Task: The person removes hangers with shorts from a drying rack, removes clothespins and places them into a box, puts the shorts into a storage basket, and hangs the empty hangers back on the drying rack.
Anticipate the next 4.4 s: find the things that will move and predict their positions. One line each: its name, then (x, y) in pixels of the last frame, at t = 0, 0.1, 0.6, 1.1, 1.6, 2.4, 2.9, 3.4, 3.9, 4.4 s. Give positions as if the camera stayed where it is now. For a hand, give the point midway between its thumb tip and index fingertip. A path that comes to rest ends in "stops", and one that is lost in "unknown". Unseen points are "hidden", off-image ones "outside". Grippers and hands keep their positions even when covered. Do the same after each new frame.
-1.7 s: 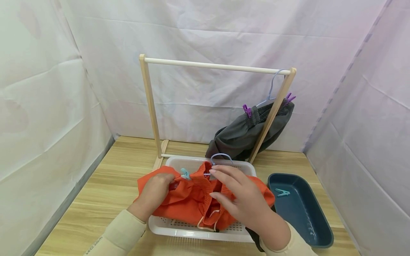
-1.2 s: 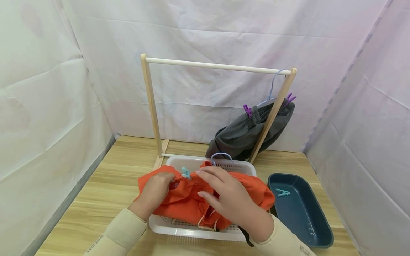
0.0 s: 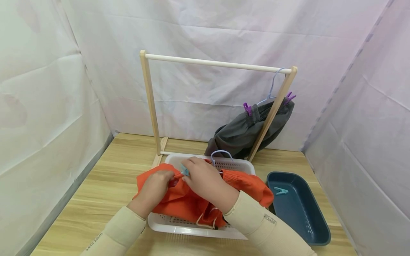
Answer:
light blue wire hanger: (215, 166) (215, 166) (215, 168) (215, 168) (215, 168) (215, 168) (216, 167) (215, 164) (213, 156) (213, 158)

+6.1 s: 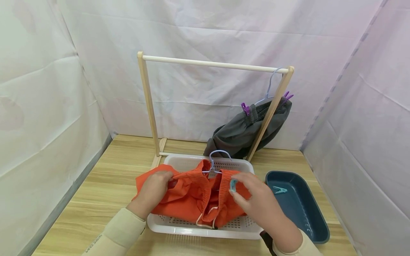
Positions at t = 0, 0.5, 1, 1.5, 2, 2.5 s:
teal clothespin: (233, 185) (249, 185) (270, 186) (278, 183) (283, 183) hidden
right hand: (232, 188) (249, 187) (265, 184) (275, 183) (280, 183) (285, 187)

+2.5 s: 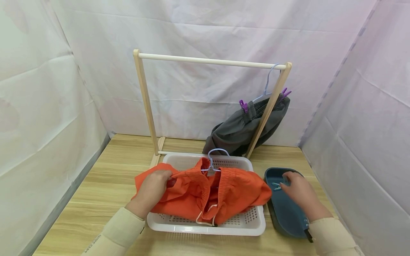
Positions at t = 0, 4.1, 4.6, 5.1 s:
right hand: (284, 183) (284, 198) (286, 188) (273, 180)

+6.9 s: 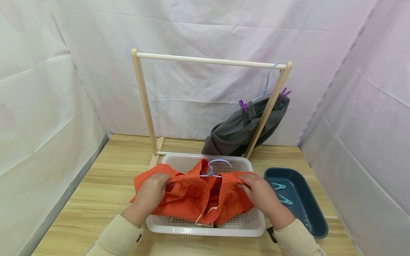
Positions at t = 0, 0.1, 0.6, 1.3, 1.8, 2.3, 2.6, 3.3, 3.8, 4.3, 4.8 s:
orange drawstring shorts: (202, 196) (202, 196) (202, 196) (205, 194) (205, 193) (206, 193) (206, 191) (206, 189) stops
light blue wire hanger: (211, 176) (211, 176) (213, 173) (221, 169) (223, 169) (226, 168) (229, 166) (238, 166) (239, 165) (242, 163) (242, 163)
left hand: (168, 185) (168, 185) (173, 185) (187, 176) (194, 174) (194, 173) (192, 169) (175, 162) (164, 160) (154, 156) (156, 161)
right hand: (238, 185) (238, 186) (243, 183) (250, 179) (251, 180) (252, 180) (255, 179) (265, 179) (266, 179) (271, 179) (272, 178)

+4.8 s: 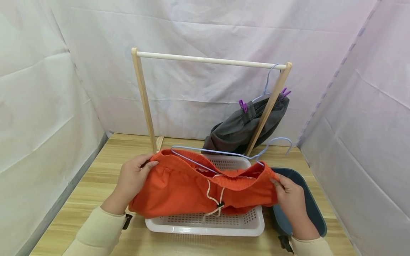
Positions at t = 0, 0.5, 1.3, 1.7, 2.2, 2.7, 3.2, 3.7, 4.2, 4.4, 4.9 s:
orange drawstring shorts: (205, 188) (207, 191) (207, 194) (206, 195) (204, 196) (202, 197) stops
light blue wire hanger: (242, 163) (242, 163) (240, 163) (237, 163) (230, 165) (225, 168) (221, 170) stops
left hand: (156, 161) (159, 169) (167, 176) (172, 184) (171, 189) (170, 197) (170, 198) (173, 197) (177, 198) (178, 197) (182, 186)
right hand: (272, 178) (273, 177) (271, 175) (267, 176) (261, 175) (256, 176) (253, 177) stops

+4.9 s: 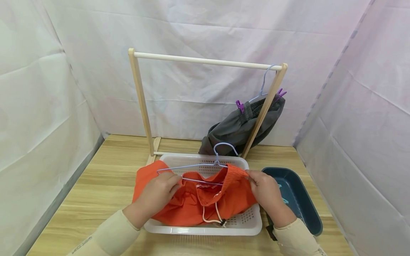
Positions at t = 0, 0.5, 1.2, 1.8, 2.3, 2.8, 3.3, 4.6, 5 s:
light blue wire hanger: (217, 169) (213, 170) (212, 170) (204, 168) (194, 168) (183, 165) (159, 159) (130, 147) (128, 143)
left hand: (180, 186) (182, 174) (182, 171) (172, 168) (162, 166) (151, 164) (128, 160) (94, 156) (92, 155)
right hand: (248, 176) (245, 176) (245, 176) (236, 177) (233, 178) (236, 180) (238, 180) (212, 189) (203, 196)

